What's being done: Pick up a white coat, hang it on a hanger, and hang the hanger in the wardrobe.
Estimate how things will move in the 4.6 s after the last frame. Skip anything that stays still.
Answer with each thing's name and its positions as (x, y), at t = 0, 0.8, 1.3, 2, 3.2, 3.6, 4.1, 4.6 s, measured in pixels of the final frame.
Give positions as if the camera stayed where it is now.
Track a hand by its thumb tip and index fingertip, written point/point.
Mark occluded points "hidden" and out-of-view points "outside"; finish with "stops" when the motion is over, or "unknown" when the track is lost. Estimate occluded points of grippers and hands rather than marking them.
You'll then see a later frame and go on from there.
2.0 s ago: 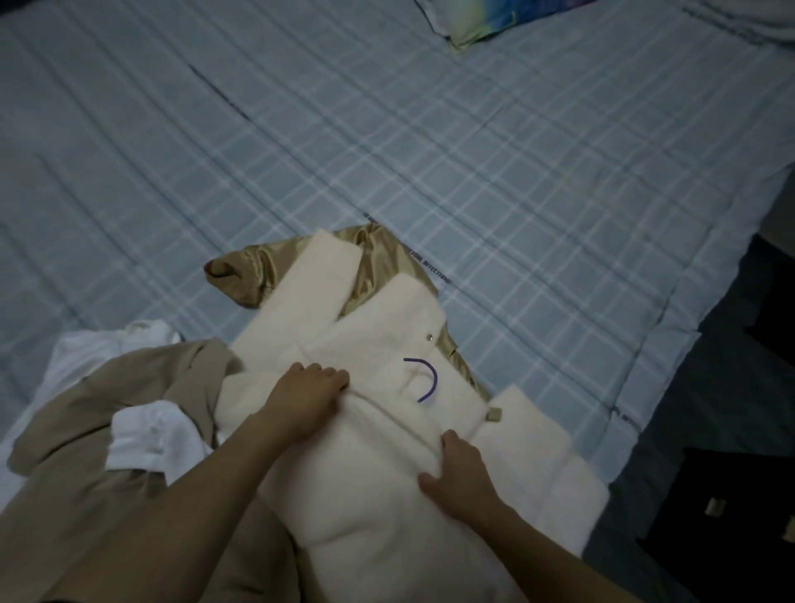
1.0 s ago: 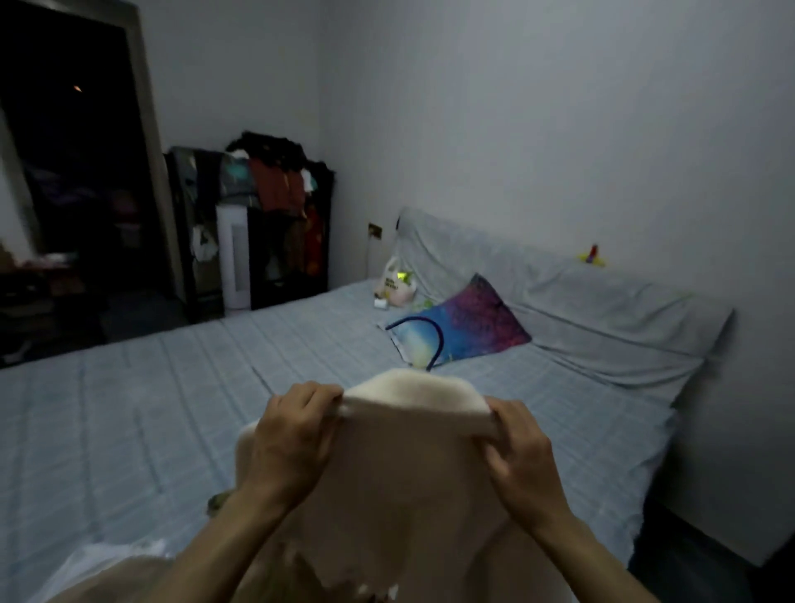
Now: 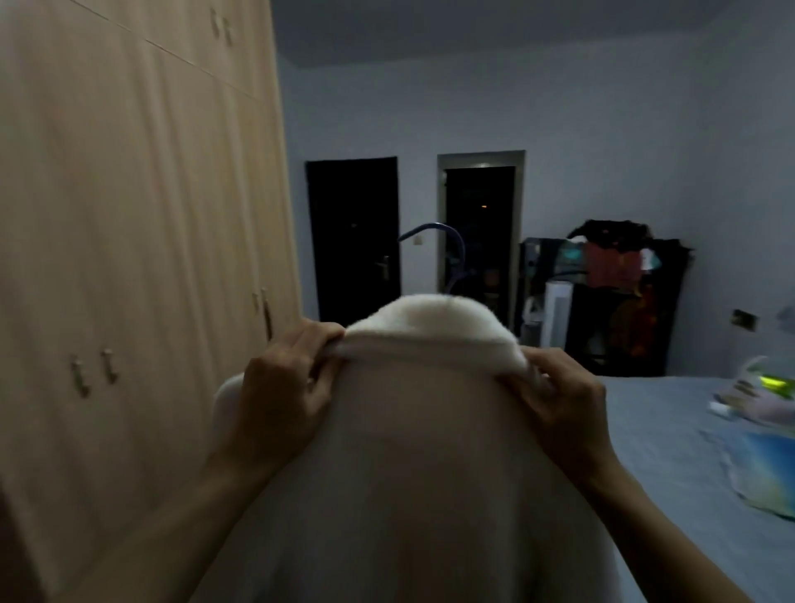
white coat on a purple hanger: (416, 472) outside outside outside outside outside outside outside
right hand: (507, 372)/(510, 351) outside outside outside outside outside outside outside

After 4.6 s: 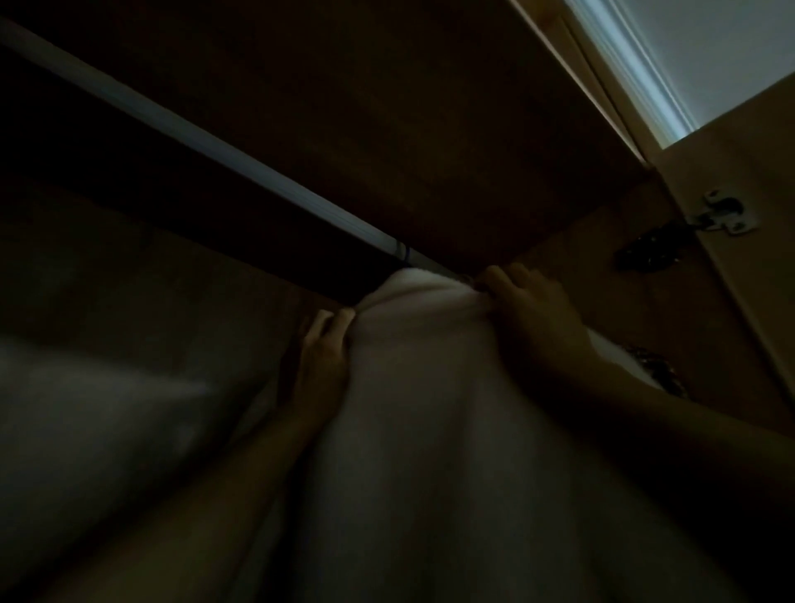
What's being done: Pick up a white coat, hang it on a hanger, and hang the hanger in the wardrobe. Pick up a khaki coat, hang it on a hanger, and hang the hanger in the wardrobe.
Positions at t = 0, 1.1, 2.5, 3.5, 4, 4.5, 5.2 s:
white coat on a purple hanger: (435, 454) (494, 526) outside hidden hidden hidden hidden
left hand: (346, 329)/(351, 318) (423, 427)/(406, 399) outside/(633, 579) unknown
right hand: (498, 323)/(478, 293) (519, 440)/(520, 361) unknown

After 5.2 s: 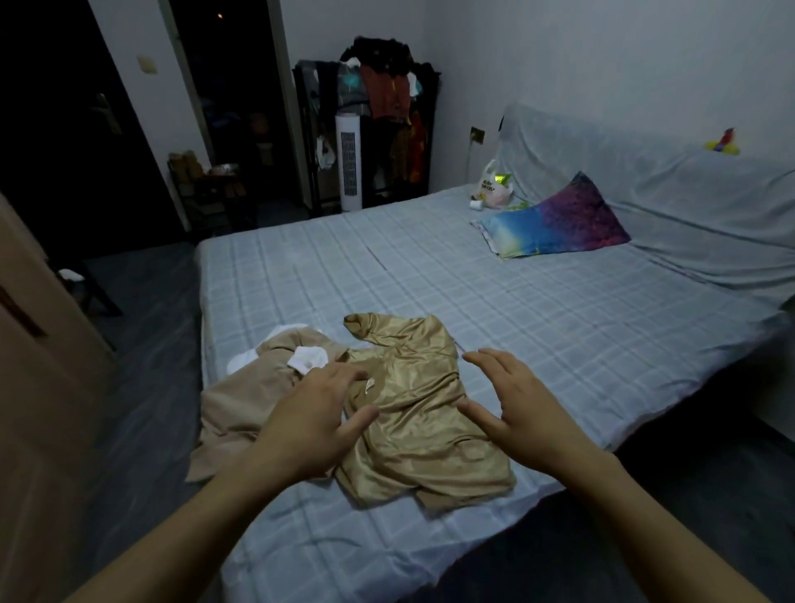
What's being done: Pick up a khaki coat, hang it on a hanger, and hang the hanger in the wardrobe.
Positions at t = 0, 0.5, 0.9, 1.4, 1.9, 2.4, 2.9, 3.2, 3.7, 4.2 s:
khaki coat on a pink hanger: (416, 416) (416, 416) (416, 416) (416, 416) (416, 416) (408, 405) (412, 413) (416, 411) (403, 379) (407, 289)
left hand: (381, 405)/(371, 372) (363, 303)/(358, 295) (358, 304)/(348, 297) (380, 321)/(370, 329) (368, 373)/(360, 392) (368, 400)/(353, 409) (374, 414)/(357, 414) (376, 414)/(366, 415) (375, 372)/(356, 380) (380, 266)/(381, 268)
right hand: (458, 399)/(462, 352) (422, 320)/(426, 294) (405, 304)/(403, 283) (417, 310)/(407, 300) (388, 346)/(379, 344) (381, 375)/(373, 378) (389, 377)/(376, 378) (392, 374)/(381, 377) (387, 332)/(381, 333) (399, 237)/(390, 238)

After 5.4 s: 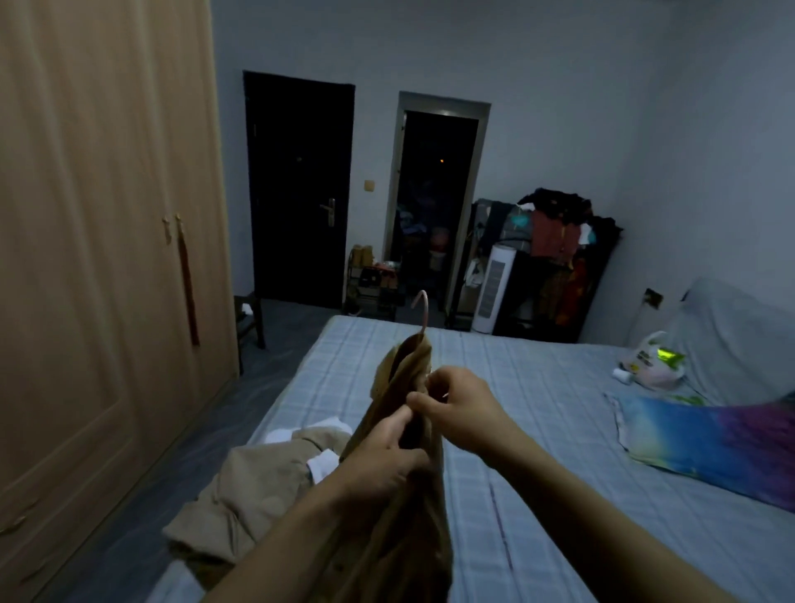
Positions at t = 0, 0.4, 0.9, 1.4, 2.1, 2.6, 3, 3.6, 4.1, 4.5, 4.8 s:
khaki coat on a pink hanger: (397, 522) (444, 543) (451, 473) (450, 413) (257, 436) outside hidden hidden hidden hidden hidden
left hand: (432, 460)/(445, 402) (441, 495)/(466, 462) (364, 353)/(371, 330) (358, 270)/(362, 264) (167, 271)/(175, 266) outside unknown
right hand: (411, 391)/(422, 396) (463, 434)/(463, 440) (488, 359)/(483, 361) (504, 254)/(500, 249) (398, 292)/(394, 284) (181, 228)/(163, 211) outside unknown

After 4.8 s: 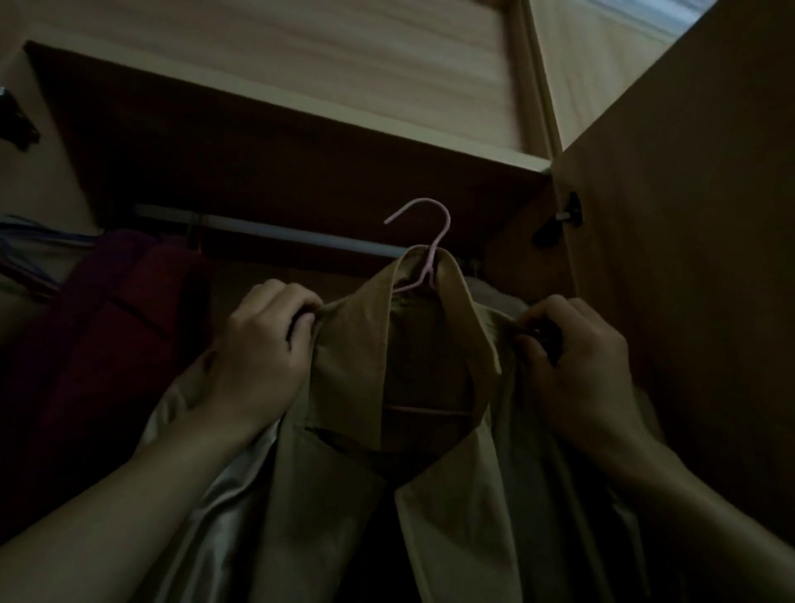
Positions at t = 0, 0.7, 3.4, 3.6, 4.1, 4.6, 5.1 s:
khaki coat on a pink hanger: (397, 472) (392, 375) (492, 409) (488, 421) (496, 471) (496, 471) hidden
left hand: (304, 314)/(315, 312) (328, 283)/(330, 282) (415, 346)/(407, 330) (408, 352)/(407, 328) (441, 405)/(452, 373) outside unknown
right hand: (517, 340)/(517, 325) (450, 284)/(442, 282) (449, 373)/(459, 325) (448, 370)/(462, 324) (476, 415)/(497, 358) outside unknown

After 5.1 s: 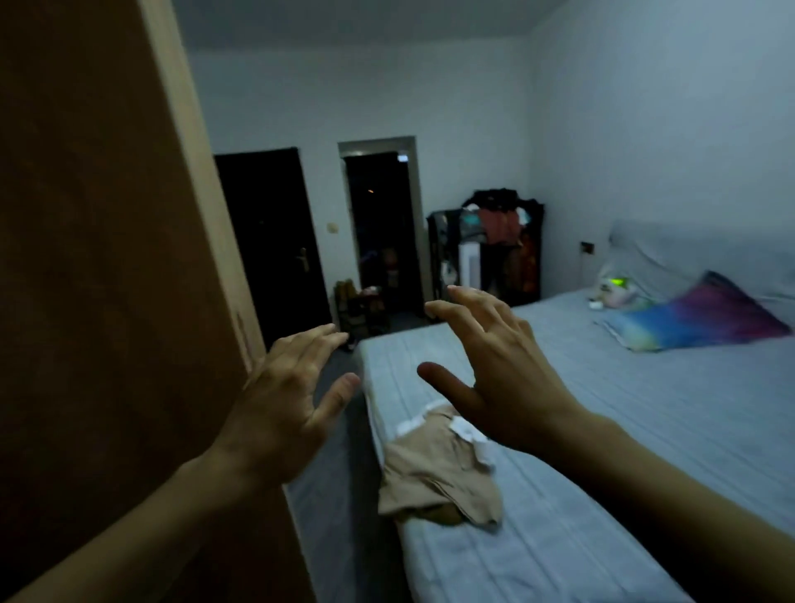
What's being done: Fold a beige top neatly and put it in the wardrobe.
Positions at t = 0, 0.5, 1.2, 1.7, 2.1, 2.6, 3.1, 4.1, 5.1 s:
beige top with white trim: (437, 470) (437, 470) (437, 470) (437, 470) (437, 470) (437, 470) (437, 470) (439, 465) (480, 371)
left hand: (356, 372)/(348, 331) (428, 394)/(422, 373) (477, 398)/(472, 391) (522, 396)/(505, 396) (492, 394)/(478, 396) (433, 408)/(425, 411) (404, 457)/(400, 457) (412, 496)/(409, 483) (455, 341)/(456, 339)
right hand: (421, 363)/(430, 302) (500, 404)/(512, 365) (546, 407)/(550, 381) (580, 400)/(577, 379) (554, 393)/(550, 379) (491, 397)/(482, 383) (447, 427)/(441, 423) (440, 480)/(442, 483) (508, 330)/(507, 331)

